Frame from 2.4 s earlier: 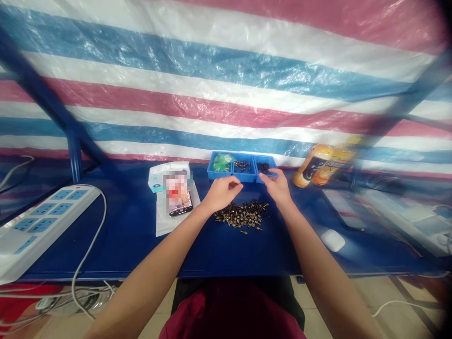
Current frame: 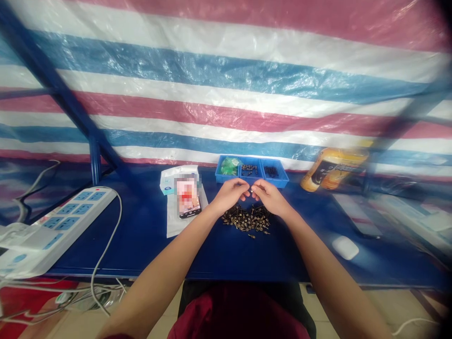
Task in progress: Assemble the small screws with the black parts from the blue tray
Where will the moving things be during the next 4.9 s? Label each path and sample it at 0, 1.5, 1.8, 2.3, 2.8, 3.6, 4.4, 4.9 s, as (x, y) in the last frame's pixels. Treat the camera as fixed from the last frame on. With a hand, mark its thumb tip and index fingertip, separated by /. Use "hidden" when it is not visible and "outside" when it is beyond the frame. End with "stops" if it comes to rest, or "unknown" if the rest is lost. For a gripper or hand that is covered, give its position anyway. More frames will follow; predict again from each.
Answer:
small black part: hidden hidden hidden hidden hidden hidden (271, 174) (258, 185)
left hand: (249, 187)/(249, 189) (241, 202)/(239, 204) (239, 202)/(240, 204) (239, 201)/(242, 201) (243, 194)/(245, 194) (243, 185)/(245, 187) (242, 200)/(237, 200) (240, 203)/(239, 203)
right hand: (252, 188)/(254, 194) (253, 208)/(251, 206) (253, 204)/(251, 207) (254, 204)/(250, 206) (253, 197)/(250, 197) (255, 188)/(254, 191) (270, 177)/(269, 174) (258, 186)/(257, 185)

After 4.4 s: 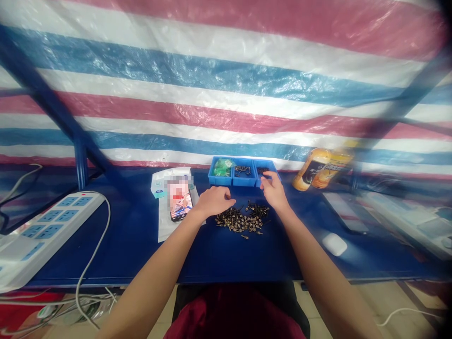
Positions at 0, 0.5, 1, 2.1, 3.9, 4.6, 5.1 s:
small black part: (263, 175) (251, 186) (241, 191) (251, 195) hidden hidden hidden
small black part: hidden hidden hidden hidden (266, 177) (253, 186) (243, 191)
left hand: (236, 201)/(231, 201) (233, 204)/(233, 205) (238, 189)/(237, 192) (232, 196)/(234, 197) (243, 202)/(245, 206) (240, 196)/(243, 198) (239, 192)/(243, 189)
right hand: (263, 178)/(262, 174) (251, 187)/(250, 186) (240, 194)/(240, 198) (252, 196)/(249, 196) (265, 177)/(268, 176) (252, 187)/(252, 188) (243, 196)/(240, 196)

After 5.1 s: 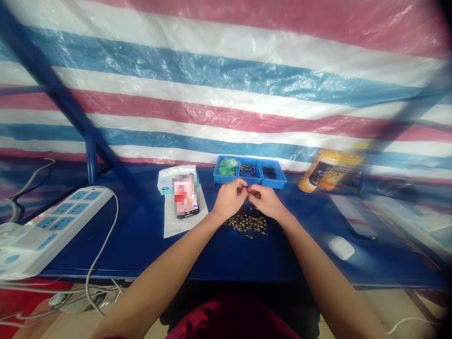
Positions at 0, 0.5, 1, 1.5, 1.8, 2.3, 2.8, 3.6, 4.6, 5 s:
left hand: (244, 190)/(248, 188) (246, 190)/(250, 188) (249, 190)/(251, 192) (247, 190)/(249, 190) (246, 190)/(248, 191) (244, 193)/(246, 193) (244, 193)/(246, 192) (247, 193)/(248, 191) (247, 202)/(246, 200) (247, 201)/(246, 200)
right hand: (247, 195)/(244, 195) (249, 191)/(249, 189) (251, 185)/(251, 193) (252, 186)/(254, 192) (264, 177)/(268, 175) (255, 205)/(252, 203) (250, 206)/(250, 207) (252, 192)/(251, 193) (255, 207)/(254, 205) (253, 201)/(253, 203)

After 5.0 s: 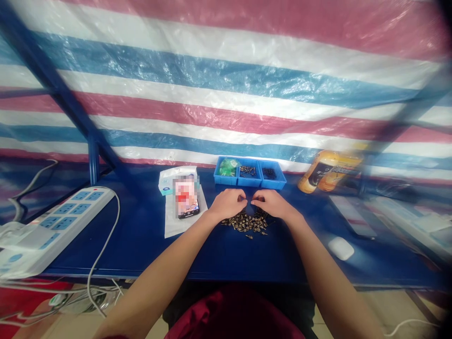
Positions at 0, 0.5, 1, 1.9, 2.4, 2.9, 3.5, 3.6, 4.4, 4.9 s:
left hand: (247, 201)/(246, 201) (247, 201)/(246, 201) (247, 199)/(247, 199) (252, 191)/(253, 191) (247, 186)/(246, 184) (241, 192)/(242, 192) (242, 195)/(244, 195) (242, 196)/(244, 197) (249, 198)/(251, 196) (251, 197)/(252, 199)
right hand: (253, 202)/(253, 204) (253, 199)/(252, 203) (259, 191)/(252, 192) (251, 183)/(253, 193) (251, 183)/(253, 192) (254, 197)/(253, 197) (255, 202)/(251, 204) (255, 202)/(252, 204) (257, 196)/(252, 194) (253, 191)/(250, 189)

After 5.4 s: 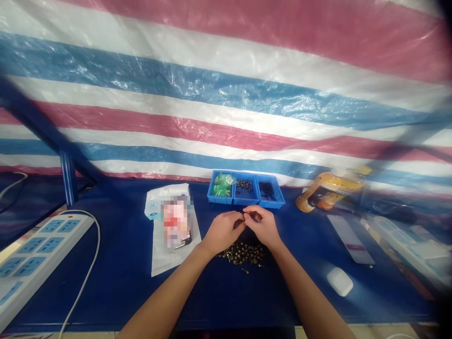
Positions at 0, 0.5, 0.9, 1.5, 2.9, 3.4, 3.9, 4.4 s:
small black part: (245, 214) (244, 214) (244, 212) (243, 214) (249, 213) (255, 206) (264, 201) hidden
left hand: (244, 222)/(243, 228) (244, 219)/(245, 225) (244, 218)/(245, 225) (243, 219)/(245, 225) (246, 218)/(246, 222) (240, 213)/(240, 216) (240, 213)/(239, 217) (243, 216)/(242, 221)
right hand: (246, 216)/(243, 212) (246, 215)/(242, 210) (245, 215)/(243, 206) (244, 216)/(243, 215) (252, 208)/(252, 209) (254, 203)/(253, 215) (269, 196)/(264, 200) (246, 214)/(247, 221)

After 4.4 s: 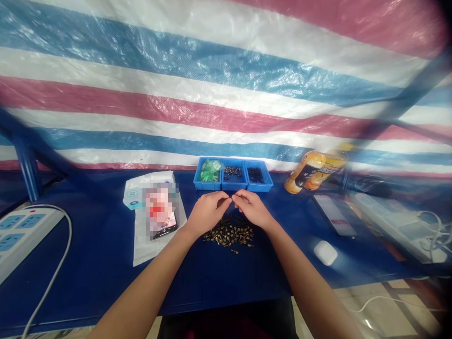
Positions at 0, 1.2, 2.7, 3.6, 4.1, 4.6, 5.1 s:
small black part: hidden hidden hidden hidden (252, 185) (232, 200) (230, 197)
left hand: (231, 200)/(230, 205) (226, 202)/(229, 204) (229, 204)/(231, 205) (232, 199)/(232, 207) (230, 199)/(230, 203) (229, 193)/(231, 197) (227, 193)/(229, 193)
right hand: (233, 197)/(235, 205) (237, 219)/(234, 219) (243, 204)/(243, 207) (237, 199)/(233, 200) (253, 184)/(253, 184) (234, 202)/(234, 200) (231, 199)/(231, 197)

